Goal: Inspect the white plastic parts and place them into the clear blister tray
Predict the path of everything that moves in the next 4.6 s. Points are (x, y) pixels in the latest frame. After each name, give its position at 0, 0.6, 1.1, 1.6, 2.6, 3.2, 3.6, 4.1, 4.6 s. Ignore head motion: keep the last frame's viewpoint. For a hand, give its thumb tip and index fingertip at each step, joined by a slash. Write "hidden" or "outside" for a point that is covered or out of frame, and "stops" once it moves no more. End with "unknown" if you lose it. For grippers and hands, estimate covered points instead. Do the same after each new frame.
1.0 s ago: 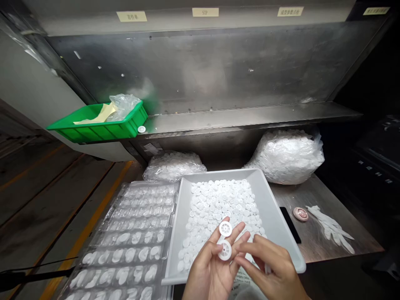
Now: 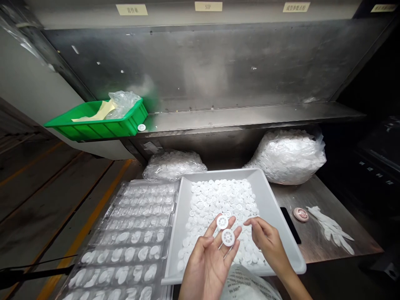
white round plastic part: (223, 222) (213, 224) (221, 223) stops
white round plastic part: (228, 238) (220, 238) (227, 237) (231, 242) stops
white round plastic part: hidden hidden hidden hidden hidden (252, 222) (219, 240) (218, 238) (215, 238)
left hand: (215, 232)/(219, 218) (213, 235)/(210, 215) (220, 235)/(219, 218) (222, 238)/(220, 222) (215, 239)/(215, 225) (214, 231)/(220, 218) (215, 235)/(224, 220) (215, 233)/(224, 219) (212, 235)/(220, 216)
right hand: (251, 227)/(242, 230) (229, 245)/(230, 242) (243, 222)/(241, 228) (242, 228)/(239, 226) (240, 254)/(242, 249) (250, 223)/(250, 228) (225, 241)/(225, 249) (227, 244)/(220, 250) (264, 212)/(259, 218)

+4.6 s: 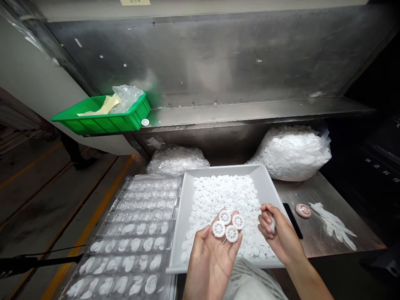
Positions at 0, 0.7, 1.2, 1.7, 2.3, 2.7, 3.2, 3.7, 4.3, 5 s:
white round plastic part: (225, 217) hidden hidden (245, 220) (250, 221) (255, 219) (236, 219) (218, 220) (225, 219) (228, 220)
white round plastic part: (232, 233) hidden hidden (234, 233) (236, 233) (241, 231) (233, 238) (224, 245) (233, 243) (233, 248)
white round plastic part: (238, 222) hidden hidden (230, 215) (235, 216) (239, 214) (233, 220) (227, 227) (235, 228) (238, 231)
white round plastic part: (218, 229) hidden hidden (248, 241) (253, 242) (257, 239) (220, 234) (216, 235) (223, 237) (222, 239)
white round plastic part: (273, 224) (312, 126) hidden hidden hidden hidden hidden hidden hidden hidden
right hand: (266, 205)/(261, 211) (321, 119)/(314, 119) (242, 195)/(225, 184) (263, 201)/(234, 185) (270, 203)/(244, 186) (276, 202)/(250, 183) (214, 229)/(207, 197) (230, 227)/(226, 202) (236, 229)/(232, 220) (236, 227)/(231, 217)

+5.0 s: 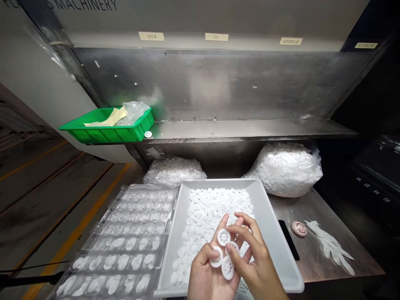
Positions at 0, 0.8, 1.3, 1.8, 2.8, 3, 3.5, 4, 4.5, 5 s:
white round plastic part: (227, 268) (227, 265) (226, 261) (231, 258) (237, 257) (236, 257) (235, 259) (233, 259) stops
white round plastic part: (233, 248) (231, 249) (233, 241) (232, 239) (238, 242) (236, 242) (235, 243) (234, 242) (233, 241) (231, 241)
left hand: (222, 250)/(225, 215) (218, 250)/(224, 218) (218, 250)/(222, 217) (216, 249)/(223, 217) (218, 243)/(230, 215) (216, 236)/(230, 216) (215, 233)/(229, 216) (217, 238)/(227, 219) (215, 243)/(226, 217) (213, 244)/(223, 217)
right hand: (231, 244)/(226, 234) (233, 246)/(234, 248) (231, 266)/(224, 259) (239, 265)/(234, 266) (231, 263)/(223, 260) (229, 261)/(220, 263) (232, 264)/(221, 265) (230, 264)/(220, 266) (230, 263)/(220, 266) (238, 262)/(242, 237)

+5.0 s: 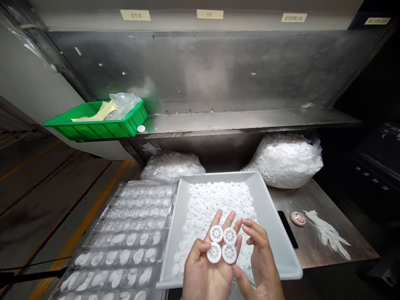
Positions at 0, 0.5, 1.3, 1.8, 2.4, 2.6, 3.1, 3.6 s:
white round plastic part: (216, 233) (213, 234) (212, 233) (212, 232) (213, 233) (213, 233) (242, 235) (240, 241)
white round plastic part: (229, 253) (226, 253) (226, 253) (227, 254) (227, 253) (228, 254) (224, 252) (220, 250)
white round plastic part: (229, 236) (227, 235) (226, 236) (224, 234) (225, 234) (225, 234) (235, 229) (227, 235)
white round plastic part: (214, 253) (211, 254) (211, 253) (212, 251) (212, 252) (212, 252) (239, 249) (238, 259)
left hand: (211, 240)/(222, 211) (208, 242)/(218, 212) (208, 243)/(217, 213) (208, 242)/(215, 216) (209, 244)/(214, 219) (206, 242)/(214, 215) (245, 251)/(233, 220) (207, 228)/(223, 218)
right hand: (236, 257)/(240, 232) (226, 258)/(232, 251) (229, 261)/(234, 250) (232, 263)/(231, 253) (229, 261)/(231, 252) (230, 263)/(234, 243) (249, 217)/(224, 203) (252, 219)/(218, 207)

